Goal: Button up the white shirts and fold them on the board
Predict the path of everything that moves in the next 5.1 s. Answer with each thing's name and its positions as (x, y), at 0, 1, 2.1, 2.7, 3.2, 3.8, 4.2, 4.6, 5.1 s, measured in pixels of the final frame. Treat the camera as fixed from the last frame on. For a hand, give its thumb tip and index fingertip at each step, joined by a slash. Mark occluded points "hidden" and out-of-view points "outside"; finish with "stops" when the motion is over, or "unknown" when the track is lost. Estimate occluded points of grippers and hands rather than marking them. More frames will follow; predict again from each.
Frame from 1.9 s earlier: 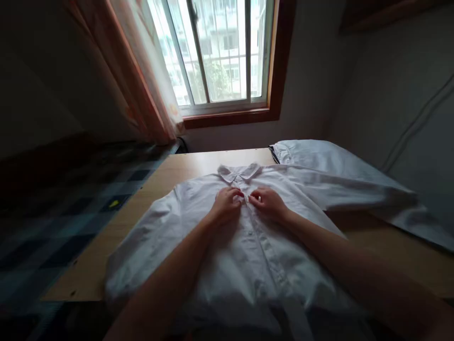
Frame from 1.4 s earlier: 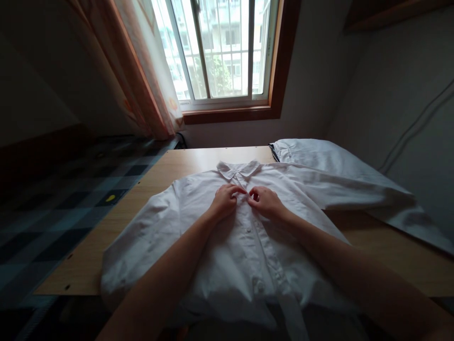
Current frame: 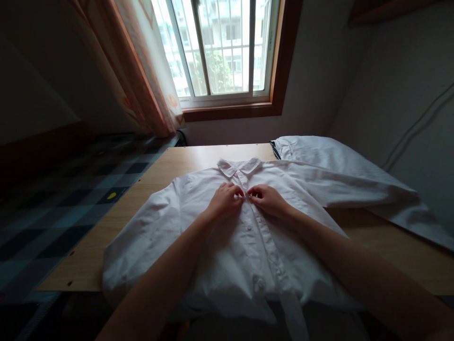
left hand: (241, 198)/(243, 198) (243, 196)/(242, 202) (248, 195)/(243, 202) (246, 192)/(242, 200) (247, 189)/(243, 200) (242, 192)/(242, 198) (242, 192)/(240, 192) (243, 192)/(240, 192) (246, 191)/(240, 192)

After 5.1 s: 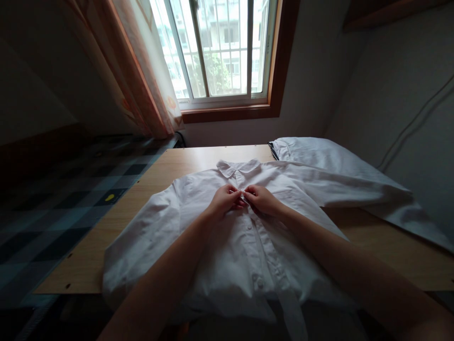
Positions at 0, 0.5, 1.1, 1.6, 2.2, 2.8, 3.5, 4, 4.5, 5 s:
left hand: (245, 192)/(239, 193) (243, 192)/(240, 192) (246, 192)/(240, 194) (247, 193)/(244, 202) (244, 194)/(243, 201) (246, 194)/(242, 201) (244, 198)/(241, 203) (237, 191)/(236, 195) (242, 192)/(247, 190) (241, 195)/(242, 185)
right hand: (243, 194)/(245, 201) (243, 194)/(244, 198) (243, 193)/(245, 197) (244, 193)/(245, 196) (242, 191)/(245, 198) (243, 192)/(246, 198) (243, 193)/(246, 201) (248, 192)/(247, 199) (251, 193)/(246, 191) (249, 198)/(245, 189)

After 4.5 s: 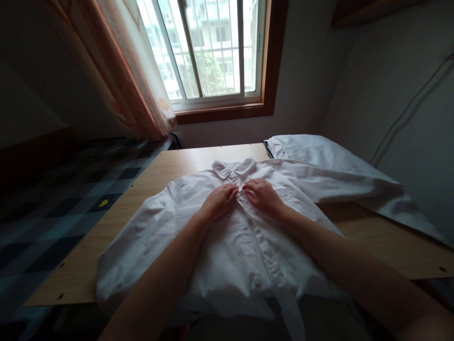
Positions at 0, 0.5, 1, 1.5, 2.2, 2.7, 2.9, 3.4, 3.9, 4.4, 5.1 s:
left hand: (238, 192)/(242, 190) (236, 195)/(238, 185) (237, 192)/(235, 183) (235, 195)/(240, 185) (241, 196)/(239, 185) (242, 197)/(238, 185) (244, 199)/(238, 184) (236, 194)/(238, 188) (231, 192)/(228, 182) (222, 185)/(215, 178) (218, 176)/(210, 170)
right hand: (246, 192)/(242, 191) (245, 197)/(240, 189) (254, 200)/(255, 187) (250, 193)/(247, 185) (247, 175)/(251, 169) (254, 170)/(258, 164) (253, 178)/(253, 167) (244, 201)/(238, 195) stops

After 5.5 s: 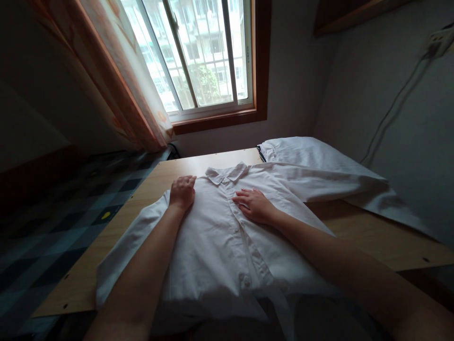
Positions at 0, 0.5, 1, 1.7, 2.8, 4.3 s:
white button-up shirt: (236, 234) (235, 235) (236, 235) (237, 235) (236, 234) (237, 220)
left hand: (193, 186)/(197, 178) (235, 209)/(233, 197) (240, 218)/(233, 197) (239, 224)/(234, 199) (239, 224)/(234, 199) (235, 198)/(228, 186)
right hand: (239, 206)/(232, 201) (239, 206)/(231, 200) (237, 208)/(232, 200) (238, 221)/(232, 201) (245, 205)/(242, 204) (239, 186)/(241, 177)

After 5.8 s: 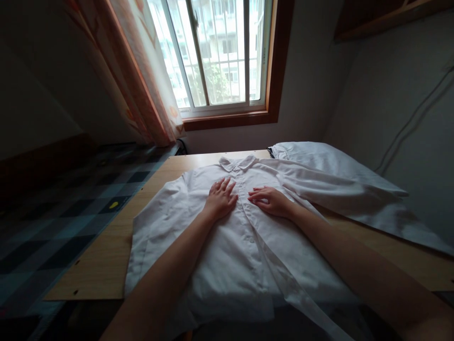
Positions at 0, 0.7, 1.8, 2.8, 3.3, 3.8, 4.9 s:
left hand: (237, 197)/(236, 185) (232, 182)/(226, 175) (241, 205)/(245, 202) (240, 207)/(243, 206) (243, 206)/(242, 209) (243, 204)/(243, 207) (247, 203)/(243, 209)
right hand: (255, 203)/(248, 202) (255, 201)/(248, 200) (250, 201)/(250, 204) (251, 204)/(247, 204) (249, 208)/(244, 208) (246, 199)/(245, 199) (246, 205)/(245, 207)

